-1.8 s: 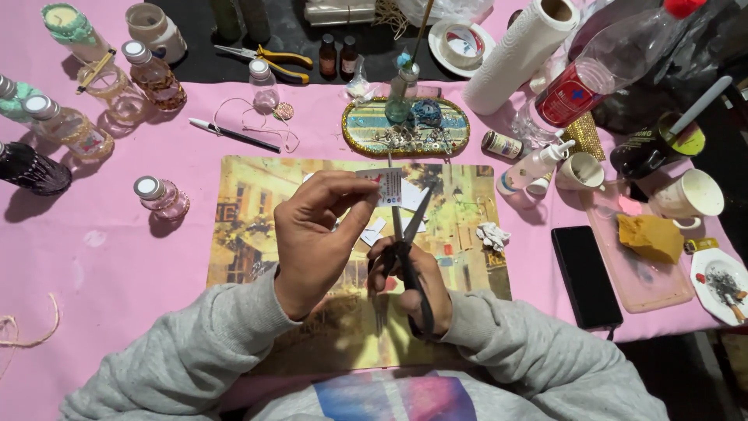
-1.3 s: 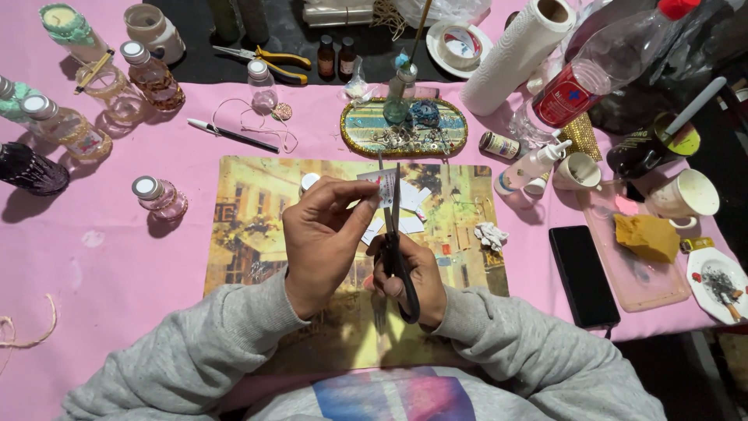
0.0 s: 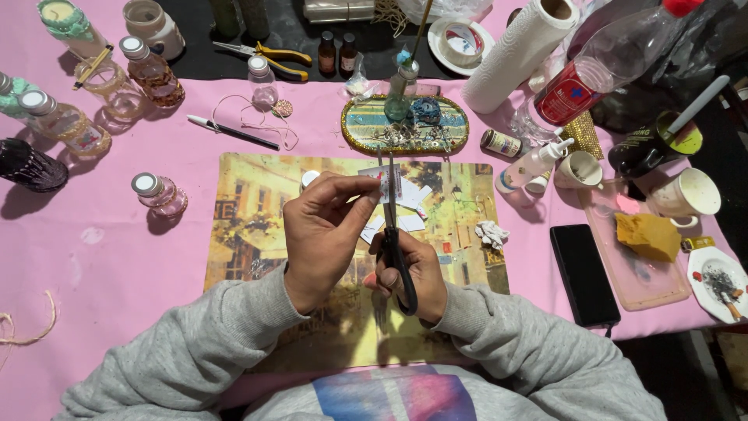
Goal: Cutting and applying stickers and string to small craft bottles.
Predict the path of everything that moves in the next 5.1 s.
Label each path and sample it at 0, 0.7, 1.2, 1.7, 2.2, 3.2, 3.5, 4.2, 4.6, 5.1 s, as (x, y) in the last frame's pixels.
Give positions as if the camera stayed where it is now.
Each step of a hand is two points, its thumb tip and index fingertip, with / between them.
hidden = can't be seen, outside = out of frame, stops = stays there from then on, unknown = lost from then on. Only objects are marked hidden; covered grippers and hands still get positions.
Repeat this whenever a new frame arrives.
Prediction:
black-handled scissors: (392, 237) (392, 236) (391, 236) (391, 236) (391, 236) (388, 236) (374, 238) (432, 276) (422, 276) (418, 286)
small colorful sticker: (375, 185) (374, 184) (373, 184) (374, 183) (372, 183) (368, 183) (356, 163) (374, 177) (386, 187) (390, 211)
narrow printed paper strip: (396, 184) (395, 181) (394, 181) (395, 181) (393, 181) (388, 182) (363, 169) hidden hidden hidden
left hand: (373, 196)/(375, 183) (372, 197)/(376, 183) (372, 197)/(376, 184) (373, 198)/(375, 183) (373, 198)/(374, 183) (370, 194)/(371, 182) (346, 166)/(347, 156) (374, 183)/(377, 178) (390, 188)/(382, 165) (391, 213)/(385, 202)
right hand: (386, 272)/(373, 247) (384, 270)/(374, 252) (380, 270)/(376, 258) (382, 272)/(377, 260) (381, 271)/(378, 261) (373, 263)/(376, 261) (362, 258)/(366, 266) (435, 311)/(441, 279) (455, 296)/(438, 262) (422, 233)/(415, 211)

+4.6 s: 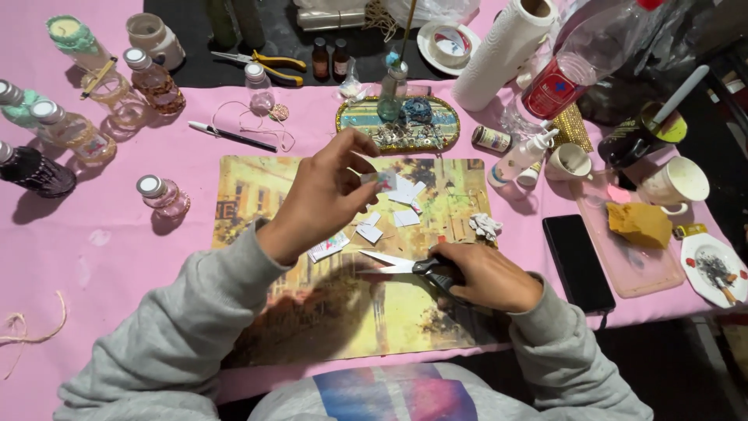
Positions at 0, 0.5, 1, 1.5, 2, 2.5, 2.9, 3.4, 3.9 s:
small colorful sticker: (379, 181) (382, 204) (374, 215) (374, 222) (375, 226) (375, 230) stops
left hand: (382, 182)/(374, 161) (383, 205)/(377, 195) (381, 215)/(382, 204) (380, 216)/(381, 213) (380, 222)/(383, 220) (383, 226)/(381, 227) stops
right hand: (453, 288)/(435, 255) (415, 225)/(408, 203) (402, 206)/(393, 182) (403, 208)/(394, 189) (400, 218)/(393, 196) (397, 222)/(393, 206) stops

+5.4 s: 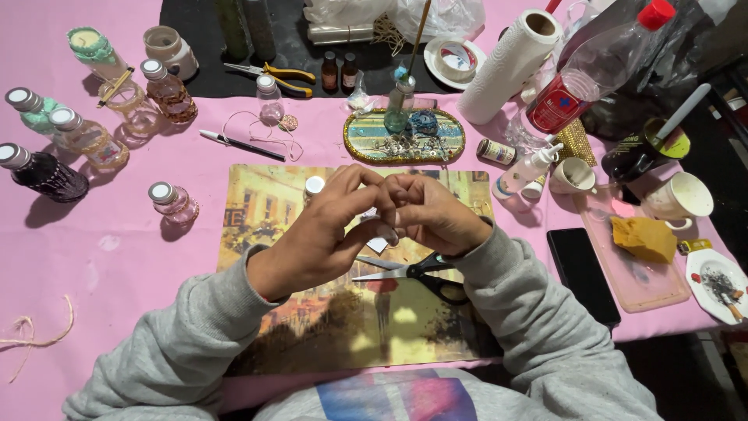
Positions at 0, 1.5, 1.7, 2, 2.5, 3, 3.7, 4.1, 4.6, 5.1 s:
small colorful sticker: (376, 215) (370, 216) (379, 219) (390, 168) (390, 136) (432, 130) (433, 138) (440, 141) (428, 134) (412, 145)
small twine-wrapped glass bottle with silver cap: (314, 191) (314, 191) (317, 197) (319, 203) (350, 185) (389, 171) (388, 173) (393, 180) (396, 188) (395, 191)
left hand: (389, 231)/(387, 221) (368, 180)/(366, 175) (359, 166)/(353, 157) (320, 217)/(321, 176) (354, 200)/(354, 160) (377, 213)/(375, 159) (382, 217)/(379, 164) (389, 225)/(380, 170) (395, 226)/(391, 177) (362, 193)/(379, 185)
right hand: (394, 218)/(402, 200) (377, 211)/(385, 204) (384, 220)/(389, 212) (410, 188)/(412, 166) (371, 227)/(402, 146) (399, 218)/(452, 138) (399, 222)/(451, 143) (412, 205)/(458, 147) (406, 212)/(448, 134) (410, 199)/(428, 146)

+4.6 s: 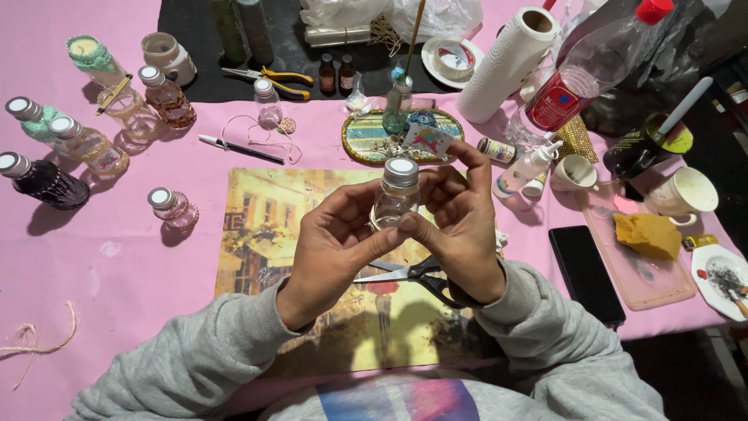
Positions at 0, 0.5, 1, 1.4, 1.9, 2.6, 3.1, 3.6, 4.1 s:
small colorful sticker: (428, 140) (412, 151) (412, 154) (429, 147) (433, 146) (464, 190) (403, 225) (396, 224) (396, 224)
small twine-wrapped glass bottle with silver cap: (395, 198) (394, 200) (391, 204) (388, 194) (389, 212) (384, 205) stops
left hand: (396, 233)/(391, 184) (362, 200)/(380, 192) (358, 199)/(380, 193) (384, 220)/(385, 186) (373, 226)/(402, 206) (355, 208)/(394, 176) (361, 209)/(393, 180) stops
right hand: (406, 219)/(447, 140) (411, 205)/(428, 152) (403, 216)/(430, 156) (453, 190)/(450, 149) (417, 201)/(451, 146) (477, 189)/(483, 183) (421, 222)/(427, 211) (413, 221)/(419, 213) (411, 217)/(418, 210)

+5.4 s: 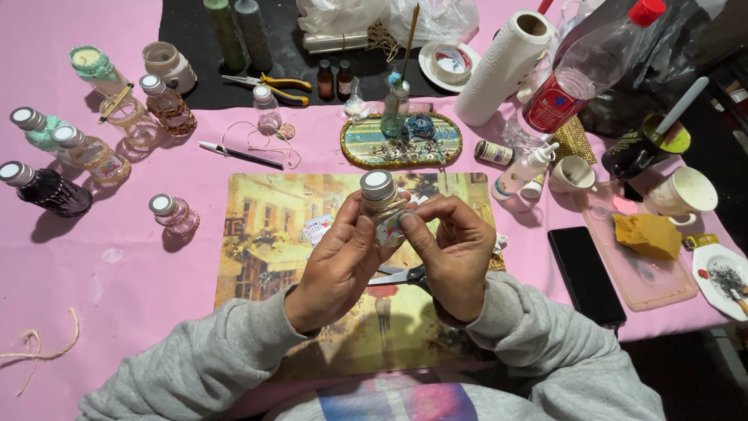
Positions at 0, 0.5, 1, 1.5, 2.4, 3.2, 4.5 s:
small colorful sticker: (392, 229) (390, 230) (389, 233) (390, 228) (377, 223) (385, 223) (385, 232)
left hand: (362, 217)/(387, 191) (388, 242)/(391, 194) (372, 224)/(390, 197) (371, 229)/(388, 193) (350, 211)/(396, 185) (362, 220)/(388, 182) (388, 240)/(374, 202)
right hand: (407, 222)/(413, 216) (403, 222)/(413, 217) (401, 225)/(410, 218) (410, 220)/(414, 216) (410, 216)/(410, 200) (402, 220)/(411, 200) (398, 234)/(388, 182)

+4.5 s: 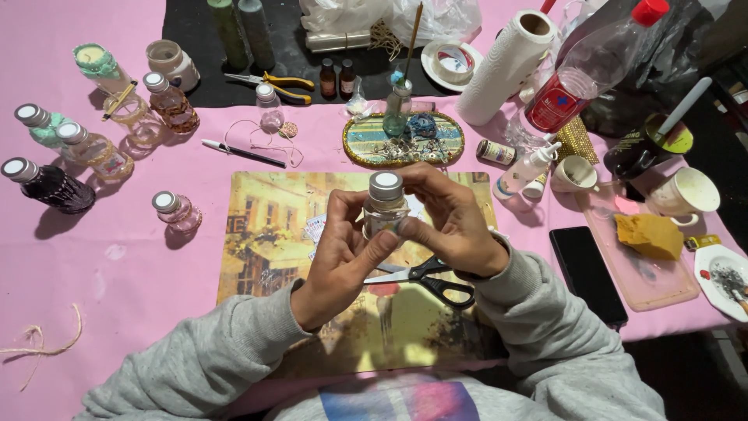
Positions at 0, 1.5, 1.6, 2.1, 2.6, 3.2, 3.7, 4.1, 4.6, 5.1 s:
small twine-wrapped glass bottle with silver cap: (385, 212) (396, 226) (396, 226) (392, 224) (392, 224) (389, 223) (391, 221) (389, 214) (398, 225) (403, 246)
left hand: (391, 237)/(377, 200) (421, 271)/(394, 200) (421, 270)/(391, 198) (421, 268)/(385, 200) (422, 267)/(386, 198) (418, 260)/(386, 197) (416, 254)/(388, 200) (404, 249)/(390, 206) (406, 263)/(400, 228) (415, 282)/(414, 237)
right hand: (400, 231)/(390, 179) (426, 248)/(424, 224) (424, 246)/(423, 225) (449, 241)/(443, 237) (443, 241)/(436, 234) (445, 244)/(428, 226) (439, 245)/(423, 234) (455, 239)/(432, 241) (438, 233)/(441, 233) (418, 235)/(433, 209)

